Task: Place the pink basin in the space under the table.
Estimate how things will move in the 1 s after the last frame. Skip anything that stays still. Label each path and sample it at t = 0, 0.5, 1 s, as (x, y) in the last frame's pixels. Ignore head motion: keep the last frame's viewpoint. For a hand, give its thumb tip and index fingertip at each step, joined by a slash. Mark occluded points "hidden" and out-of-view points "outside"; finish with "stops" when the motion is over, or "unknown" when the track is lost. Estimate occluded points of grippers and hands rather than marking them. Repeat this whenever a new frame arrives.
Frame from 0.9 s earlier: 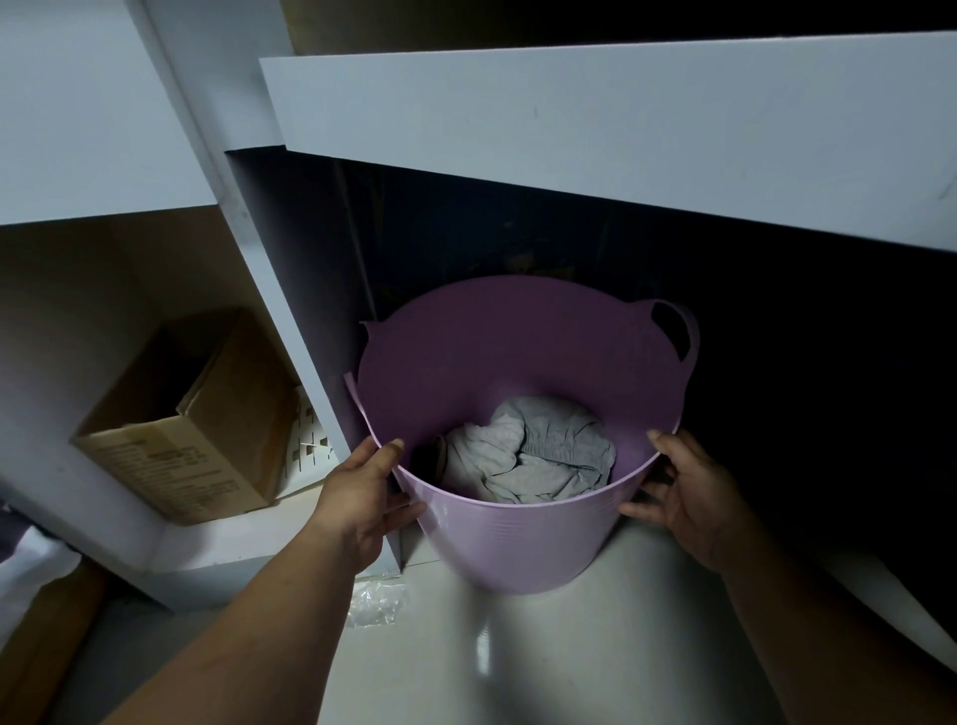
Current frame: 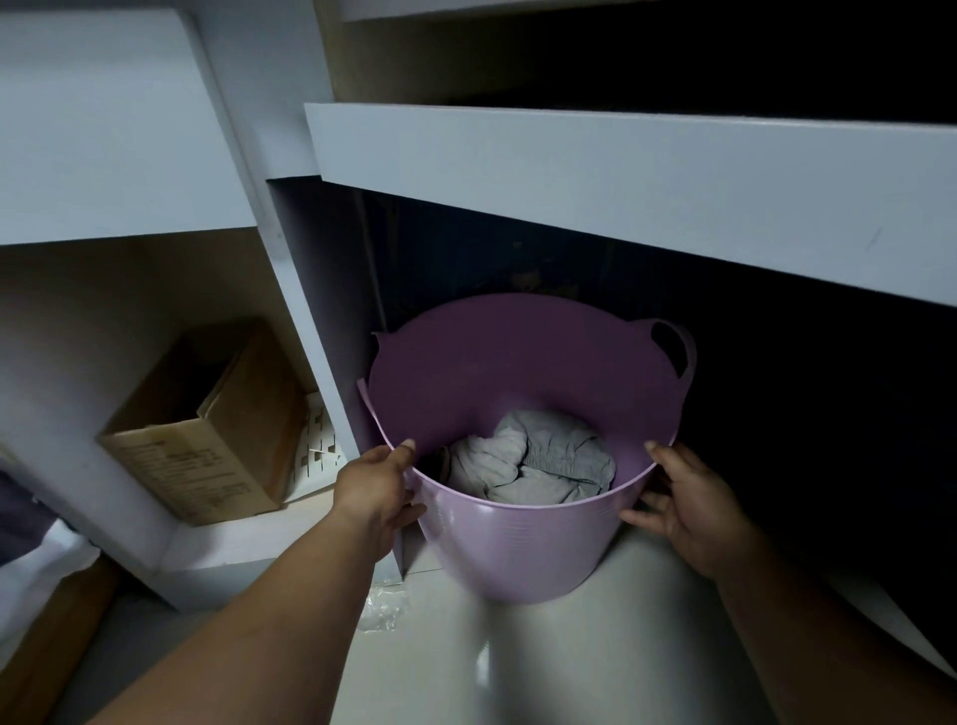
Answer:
left hand: (411, 439)/(399, 446) (393, 461)/(389, 486) (404, 475)/(400, 492)

